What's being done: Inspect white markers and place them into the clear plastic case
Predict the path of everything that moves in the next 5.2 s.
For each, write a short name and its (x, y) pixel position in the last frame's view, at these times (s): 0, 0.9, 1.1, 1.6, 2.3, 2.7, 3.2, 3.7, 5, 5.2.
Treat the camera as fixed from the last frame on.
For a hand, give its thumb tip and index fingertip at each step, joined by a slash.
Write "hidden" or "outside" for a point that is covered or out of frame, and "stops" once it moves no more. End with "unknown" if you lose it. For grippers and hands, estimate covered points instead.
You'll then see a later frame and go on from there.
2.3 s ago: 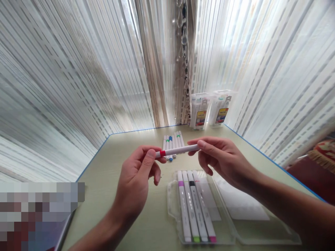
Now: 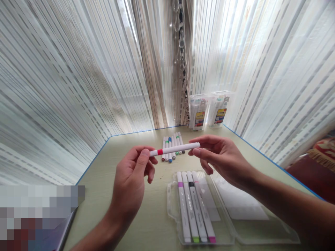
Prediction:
white marker with red band: (174, 149) (172, 148) (172, 148) (173, 149) (176, 158) (175, 153) (176, 151) (179, 159) (172, 148) (171, 149)
left hand: (151, 150)/(154, 152) (156, 152)/(155, 149) (155, 152)/(155, 149) (154, 152)/(156, 150) (169, 161)/(163, 163) (162, 156)/(162, 157) (159, 154)/(159, 153) (173, 164)/(163, 170) (150, 150)/(154, 152) (149, 150)/(154, 152)
right hand: (193, 152)/(189, 145) (194, 148)/(188, 144) (196, 143)/(188, 142) (198, 142)/(189, 142) (190, 160)/(195, 155) (194, 147)/(191, 150) (196, 144)/(190, 147) (192, 163)/(192, 154) (194, 149)/(191, 143) (193, 152)/(190, 145)

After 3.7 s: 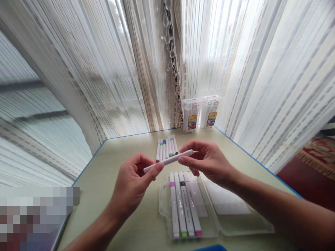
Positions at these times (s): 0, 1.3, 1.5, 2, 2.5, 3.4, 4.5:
white marker with red band: (169, 160) (163, 151) (162, 151) (163, 152) stops
left hand: (164, 165)/(155, 171) (143, 153)/(147, 154) (142, 153)/(147, 155) (142, 152)/(147, 154) (141, 153)/(146, 155) (144, 155)/(147, 155) (143, 156)/(146, 153)
right hand: (179, 164)/(181, 156) (182, 151)/(180, 145) (181, 154)/(180, 148) (181, 155)/(180, 149) (181, 150)/(182, 151) (182, 150)/(183, 152) (179, 154)/(180, 155)

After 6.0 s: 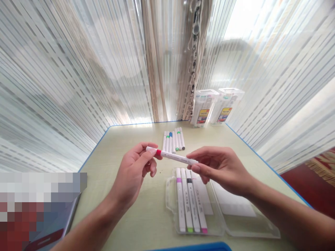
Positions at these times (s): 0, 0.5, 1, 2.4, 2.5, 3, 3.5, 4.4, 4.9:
white marker with red band: (172, 155) (172, 158) (171, 160) (171, 164) (171, 165) (170, 167) (170, 167) (171, 160) (175, 156)
left hand: (157, 150)/(158, 149) (157, 150)/(158, 150) (159, 152)/(159, 153) (160, 154)/(162, 156) (160, 154)/(162, 156) (163, 156)/(164, 158) (164, 156)/(165, 158) (156, 152)/(163, 157) (157, 152)/(162, 156)
right hand: (191, 173)/(187, 161) (191, 175)/(185, 165) (189, 177)/(183, 167) (188, 183)/(182, 173) (188, 182)/(182, 173) (188, 183)/(182, 176) (188, 184)/(182, 176) (190, 167)/(186, 168) (191, 163)/(187, 158)

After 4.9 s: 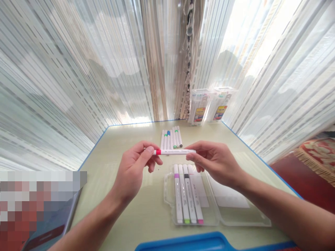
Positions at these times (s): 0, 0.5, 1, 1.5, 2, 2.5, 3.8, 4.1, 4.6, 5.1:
white marker with red band: (172, 152) (173, 153) (174, 153) (172, 153) (169, 151) (178, 163) (159, 156) (154, 147) (143, 147) (143, 148)
left hand: (155, 148)/(159, 152) (162, 149)/(162, 155) (161, 148)/(162, 153) (160, 148)/(161, 154) (155, 148)/(158, 144) (177, 177)/(177, 168) (147, 142)/(148, 141) (142, 141)/(143, 140) stops
right hand: (186, 158)/(183, 154) (191, 148)/(192, 164) (185, 160)/(184, 152) (188, 151)/(190, 162) (183, 160)/(185, 162) (183, 163)/(179, 158) (187, 162)/(181, 161) (187, 163)/(182, 162) (185, 165)/(182, 167) (185, 168)/(182, 170)

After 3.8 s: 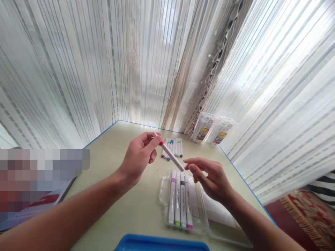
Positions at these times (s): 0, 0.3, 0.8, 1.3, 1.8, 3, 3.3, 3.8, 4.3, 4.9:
white marker with red band: (169, 153) (164, 146) (154, 143) (155, 144) (154, 142) (163, 148) (172, 159) (179, 170) (179, 172) (187, 165)
left hand: (164, 137)/(163, 138) (155, 138)/(156, 137) (155, 139)/(157, 138) (155, 139)/(156, 137) (154, 139)/(156, 137) (156, 136)/(154, 136) (169, 147)/(164, 139) (179, 171)/(176, 155) (180, 173)/(180, 169) (188, 171)/(186, 160)
right hand: (190, 166)/(184, 165) (190, 167)/(184, 167) (188, 169)/(183, 171) (187, 171)/(183, 174) (186, 173)/(183, 177) (184, 179)/(180, 168) (182, 183)/(180, 175) (183, 183)/(181, 182) (183, 181)/(180, 180) (187, 173)/(186, 170)

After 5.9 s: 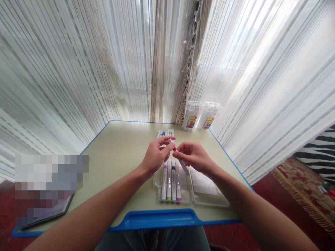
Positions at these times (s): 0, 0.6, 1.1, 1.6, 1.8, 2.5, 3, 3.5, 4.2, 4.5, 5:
white marker with red band: (177, 154) (177, 156) (177, 159) (176, 162) (176, 164) (181, 171) (182, 176) (181, 178) (183, 184) stops
left hand: (177, 144)/(176, 139) (175, 144)/(174, 140) (175, 141)/(173, 143) (177, 143)/(173, 145) (179, 147)/(176, 146) (180, 156)/(182, 157) (180, 161)/(182, 162) (180, 162)/(182, 162) (179, 175)/(185, 182) (180, 180)/(187, 187) (180, 178)/(184, 185)
right hand: (172, 156)/(177, 156) (173, 152)/(173, 158) (173, 153)/(166, 159) (171, 157)/(171, 160) (171, 158)/(175, 164) (176, 161)/(180, 166) (176, 165)/(183, 169) (176, 167)/(180, 164) (179, 169)/(180, 166) (182, 170)/(181, 164) (183, 171)/(181, 165)

